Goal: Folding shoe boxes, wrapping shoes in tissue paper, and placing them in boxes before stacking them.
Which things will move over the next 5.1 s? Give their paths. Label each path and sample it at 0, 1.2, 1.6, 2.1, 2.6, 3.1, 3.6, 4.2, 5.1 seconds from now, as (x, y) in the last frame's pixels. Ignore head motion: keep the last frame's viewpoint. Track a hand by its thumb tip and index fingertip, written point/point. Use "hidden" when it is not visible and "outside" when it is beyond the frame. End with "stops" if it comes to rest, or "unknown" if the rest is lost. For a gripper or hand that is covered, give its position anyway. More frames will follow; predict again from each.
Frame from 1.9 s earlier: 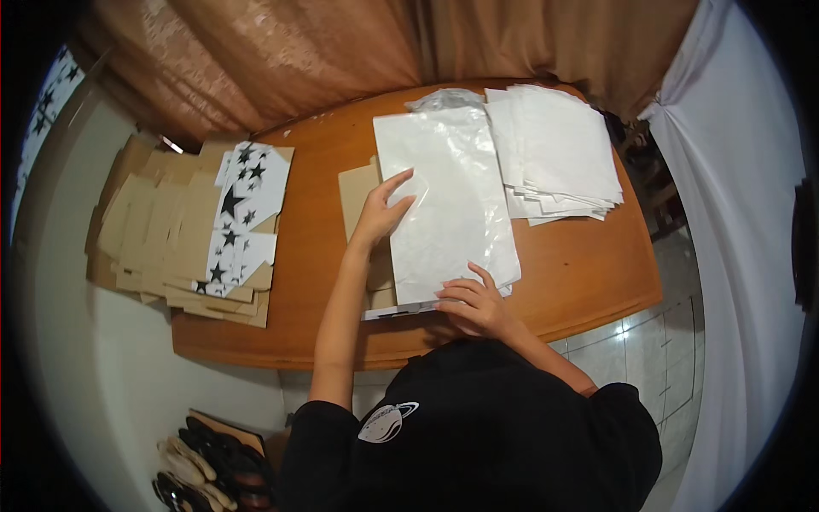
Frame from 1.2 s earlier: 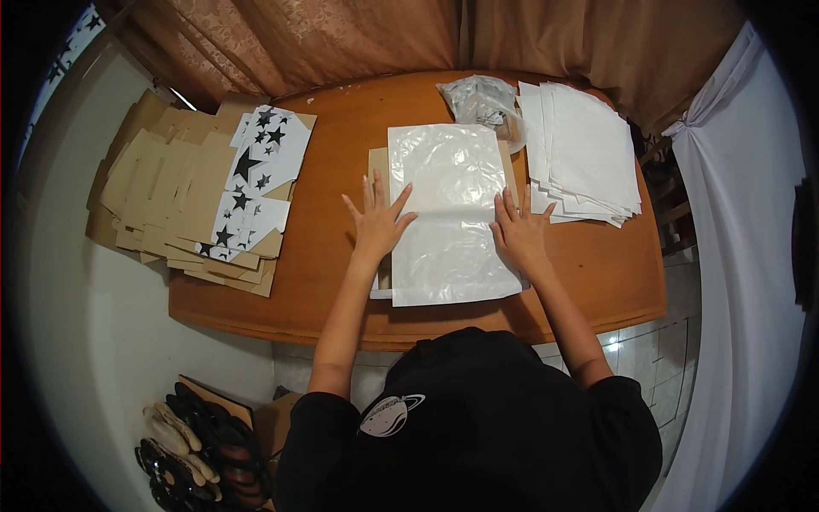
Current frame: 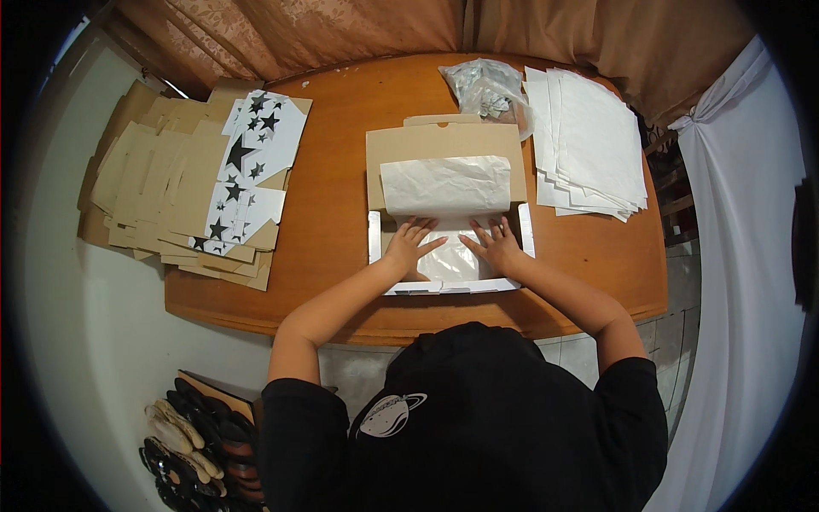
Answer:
white tissue paper sheet: (448, 220) (454, 218) (454, 218) (454, 218) (454, 218) (451, 217) (454, 235) (454, 248) (453, 241)
small silica gel packet: hidden hidden hidden (506, 131) (431, 249) (431, 249) (431, 249) hidden hidden
left hand: (430, 284)/(445, 239) (475, 165)/(475, 140) (474, 131)/(475, 130) (470, 125)/(473, 124) (379, 165)/(372, 147) (398, 191)/(373, 167) (390, 220)/(399, 205) (397, 248)/(405, 242) (336, 203)/(369, 195)
right hand: (487, 263)/(461, 239) (507, 153)/(509, 134) (492, 127)/(484, 124) (512, 135)/(505, 122) (499, 213)/(488, 190) (495, 196)/(516, 165) (515, 222)/(506, 224) (515, 249)/(508, 243) (562, 196)/(527, 182)

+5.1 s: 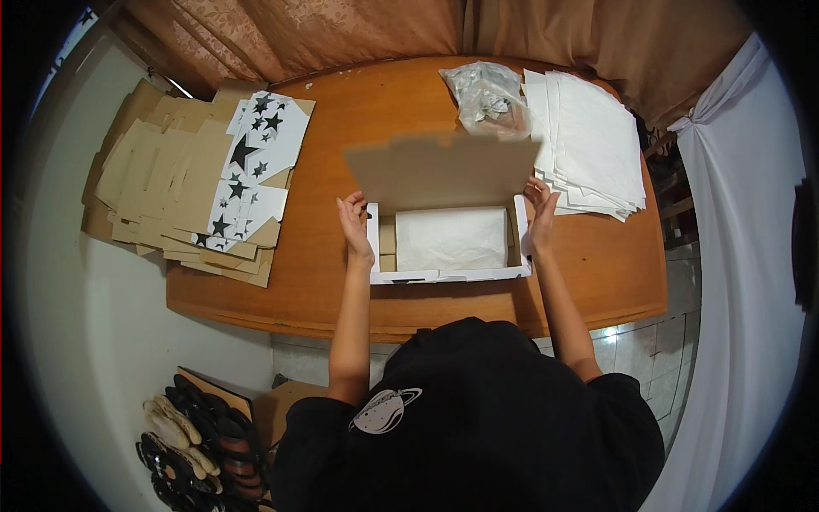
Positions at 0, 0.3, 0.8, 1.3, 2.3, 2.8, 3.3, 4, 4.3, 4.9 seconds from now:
star-patterned shoe box: (447, 223) (448, 243) stops
left hand: (335, 201)/(368, 194) (367, 218)/(380, 219) (414, 301)/(383, 250) (413, 281)/(388, 253) (415, 280)/(388, 253) (416, 282)/(392, 253) (431, 286)/(430, 277) (439, 291)/(430, 281) (441, 291)/(431, 280) (448, 290)/(444, 282)
right hand: (558, 193)/(524, 180) (551, 214)/(518, 210) (487, 299)/(493, 255) (490, 280)/(489, 255) (466, 293)/(464, 282) (464, 298)/(467, 290) (465, 298)/(467, 294) (461, 288)/(459, 274) (460, 286)/(458, 273) (459, 283)/(458, 261)

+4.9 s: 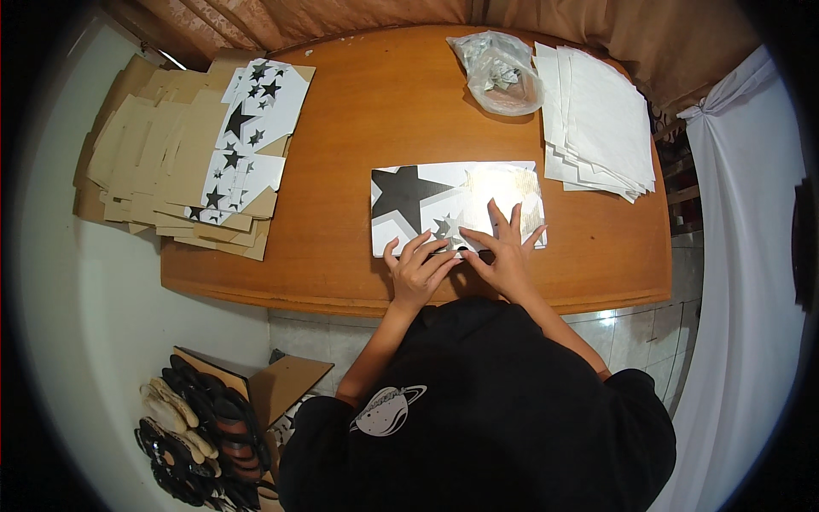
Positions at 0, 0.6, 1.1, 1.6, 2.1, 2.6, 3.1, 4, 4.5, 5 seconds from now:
star-patterned shoe box: (457, 210) (456, 210) (456, 209) (456, 209) (457, 206) (458, 209) (459, 205) (517, 298) (444, 410) outside
left hand: (454, 263)/(451, 255) (452, 265)/(449, 254) (451, 260)/(447, 253) (452, 259)/(447, 251) (453, 258)/(451, 242) (429, 177)/(433, 155) (473, 249)/(483, 180) (525, 352)/(544, 278) (476, 431)/(466, 393) outside
right hand: (466, 256)/(465, 233) (468, 257)/(462, 238) (465, 260)/(461, 239) (470, 258)/(465, 238) (470, 254)/(467, 238) (450, 229)/(433, 211) (545, 225)/(548, 201) (582, 265)/(566, 192) (496, 311)/(409, 363) (378, 488)/outside

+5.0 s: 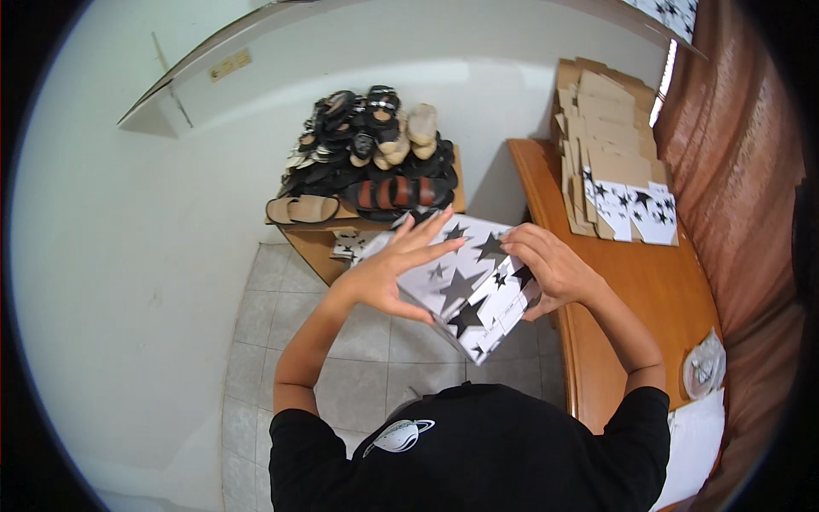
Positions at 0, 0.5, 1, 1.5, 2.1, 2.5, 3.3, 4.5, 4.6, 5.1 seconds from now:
star-patterned shoe box: (450, 282) (268, 93) (219, 20) outside outside outside outside hidden hidden hidden
left hand: (426, 335)/(463, 244) (283, 166)/(243, 133) (238, 91)/(207, 72) (250, 28)/(231, 15) (251, 11)/(254, 8) outside/(256, 13) (310, 27)/(307, 7) (582, 213)/(585, 193) (586, 214)/(589, 194) (595, 214)/(597, 195)
right hand: (524, 311)/(504, 250) (339, 146)/(326, 77) (264, 45)/outside (266, 5)/outside outside outside (334, 19)/(327, 3) (586, 240)/(597, 229) (589, 242)/(599, 234) (587, 223)/(606, 219)

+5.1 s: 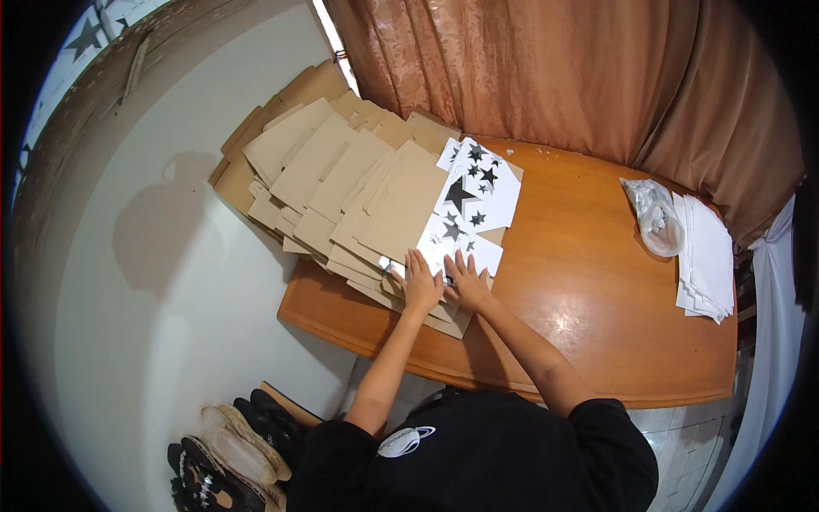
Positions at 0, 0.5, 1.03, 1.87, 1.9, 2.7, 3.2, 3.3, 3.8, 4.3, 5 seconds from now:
star-patterned shoe box blank: (440, 211) (460, 216) (532, 265) (613, 300) (615, 298) (629, 311) (635, 311) (634, 310) (637, 308) (632, 297) (633, 294)
left hand: (441, 273)/(414, 252) (469, 272)/(450, 251) (556, 305)/(538, 281) (567, 310)/(531, 292) (563, 303)/(528, 286) (568, 320)/(561, 296) (568, 320)/(563, 299) (565, 318)/(561, 296) (565, 311)/(577, 295) (566, 294)/(575, 279) (573, 294)/(568, 283)
right hand: (443, 289)/(450, 258) (456, 300)/(471, 256) (543, 328)/(549, 302) (638, 346)/(656, 316) (641, 346)/(660, 317) (652, 325)/(666, 316) (653, 338)/(666, 320) (655, 340)/(667, 321) (659, 330)/(677, 309) (657, 319)/(668, 300) (665, 315)/(667, 302)

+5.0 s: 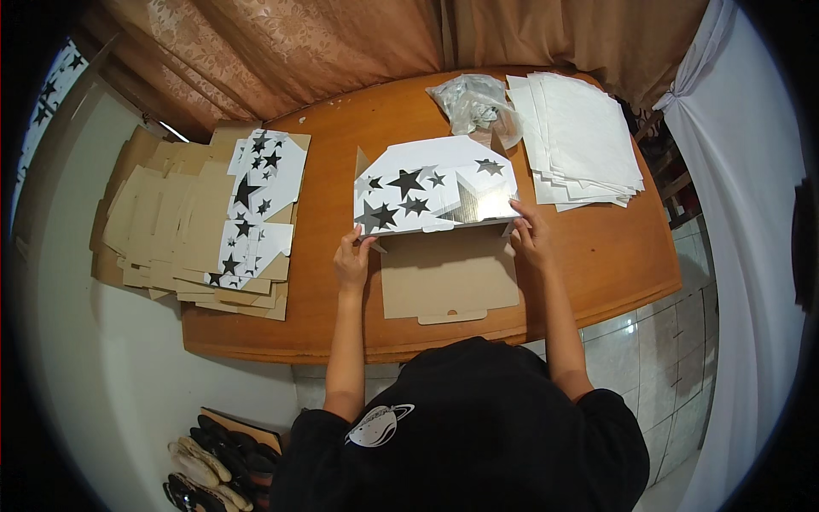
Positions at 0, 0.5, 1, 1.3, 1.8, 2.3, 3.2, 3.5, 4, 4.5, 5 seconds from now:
star-patterned shoe box blank: (438, 215) (434, 202) (444, 225) (445, 220) (445, 225) (449, 245) (442, 247) (445, 251) (450, 249) stops
left hand: (373, 240)/(360, 231) (365, 221)/(358, 215) (375, 267)/(364, 250) (387, 280)/(376, 268) (373, 260)/(368, 261) (398, 285)/(375, 264) (400, 286)/(347, 258) (400, 286)/(349, 257) (409, 288)/(406, 258) (434, 281)/(426, 249) (479, 273)/(459, 226)
right hand: (515, 221)/(512, 205) (509, 207)/(510, 191) (521, 253)/(531, 226) (515, 263)/(523, 239) (514, 254)/(529, 244) (520, 282)/(524, 242) (476, 205)/(476, 170) (489, 249)/(484, 224) (486, 253)/(482, 227) (533, 250)/(540, 222) (486, 271)/(492, 239)

